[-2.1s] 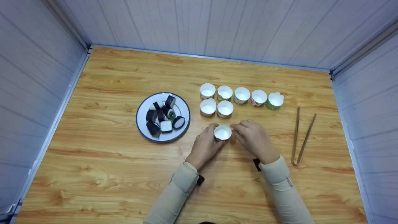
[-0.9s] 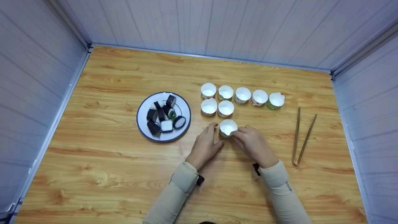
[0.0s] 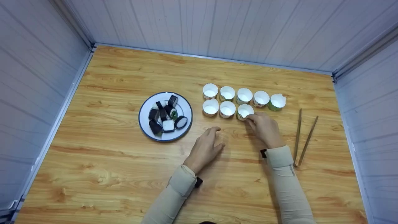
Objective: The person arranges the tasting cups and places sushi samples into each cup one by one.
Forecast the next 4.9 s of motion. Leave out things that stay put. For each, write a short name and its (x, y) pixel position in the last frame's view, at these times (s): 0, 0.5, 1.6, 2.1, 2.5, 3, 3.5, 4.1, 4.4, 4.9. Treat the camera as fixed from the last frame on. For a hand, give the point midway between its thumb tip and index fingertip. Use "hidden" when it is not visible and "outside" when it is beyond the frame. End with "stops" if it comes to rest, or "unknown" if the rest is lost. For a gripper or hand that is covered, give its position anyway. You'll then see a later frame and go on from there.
wooden tongs: (303, 140) (303, 140) (303, 140) (303, 140) (303, 140) (301, 137) (304, 135) (269, 121) (231, 124) (201, 134)
left hand: (220, 134) (220, 135) (206, 142) (169, 127) (139, 123) stops
right hand: (244, 119) (245, 117) (249, 134) (273, 131) (294, 132) (300, 136) (301, 137) (272, 123) (239, 128) (211, 136)

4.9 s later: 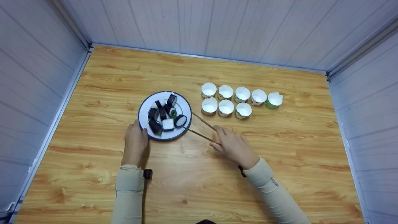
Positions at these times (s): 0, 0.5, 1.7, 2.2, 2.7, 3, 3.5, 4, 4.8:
wooden tongs: (204, 129) (196, 130) (215, 106) (222, 100) (221, 99) (221, 99) (219, 99) (198, 105) (185, 107)
oval sushi roll with white top: (180, 121) (180, 121) (199, 94) (211, 89) stops
right hand: (210, 134) (203, 134) (220, 113) (228, 105) (227, 104) (228, 107) (225, 106) (206, 110) (191, 111)

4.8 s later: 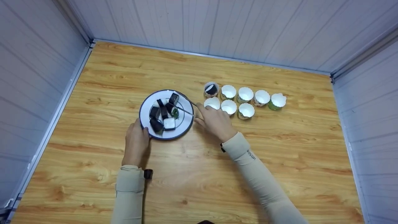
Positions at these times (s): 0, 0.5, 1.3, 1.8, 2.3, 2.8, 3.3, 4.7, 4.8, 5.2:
wooden tongs: (188, 108) (188, 108) (209, 102) (232, 99) (241, 102) (240, 104) (238, 103) (189, 118) stops
seaweed-wrapped sushi piece: (174, 98) (174, 99) (194, 91) (219, 85) (229, 89) stops
right hand: (194, 111) (194, 110) (213, 106) (235, 104) (243, 107) (242, 108) (240, 107) (194, 122) stops

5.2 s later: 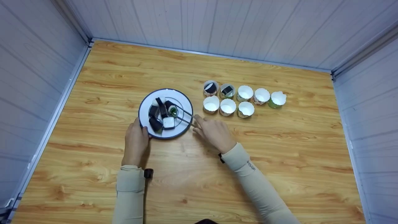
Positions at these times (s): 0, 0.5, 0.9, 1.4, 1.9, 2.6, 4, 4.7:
wooden tongs: (187, 118) (195, 116) (220, 108) (255, 105) (258, 105) (259, 104) (188, 130) (186, 130)
sushi cone with green filling: (172, 108) (178, 105) (204, 94) (244, 88) (247, 90) stops
right hand: (192, 122) (200, 120) (224, 114) (257, 111) (260, 112) (261, 114) (195, 133) (192, 134)

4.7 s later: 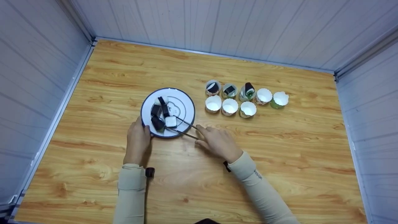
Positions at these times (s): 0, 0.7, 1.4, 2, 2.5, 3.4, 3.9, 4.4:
wooden tongs: (188, 129) (205, 122) (262, 108) (278, 109) (276, 109) (227, 116) (185, 118) (178, 117)
square sushi roll with white top: (171, 122) (189, 111) (248, 91) (266, 93) (265, 95) stops
right hand: (194, 133) (211, 126) (263, 114) (278, 113) (276, 115) (230, 120) (195, 122) (186, 120)

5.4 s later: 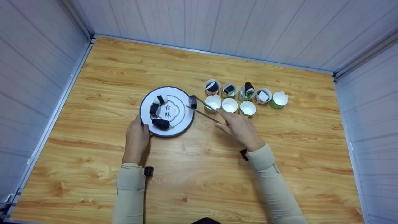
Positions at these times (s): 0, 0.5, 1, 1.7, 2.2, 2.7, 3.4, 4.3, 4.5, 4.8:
wooden tongs: (207, 111) (246, 105) (287, 107) (289, 112) (288, 110) (258, 114) (208, 123) (178, 129) (178, 129) (183, 127)
rice piece with seaweed band: (192, 102) (232, 92) (278, 90) (283, 98) stops
right hand: (214, 116) (248, 111) (287, 114) (291, 118) (289, 117) (260, 118) (214, 127) (184, 132) (185, 132) (190, 129)

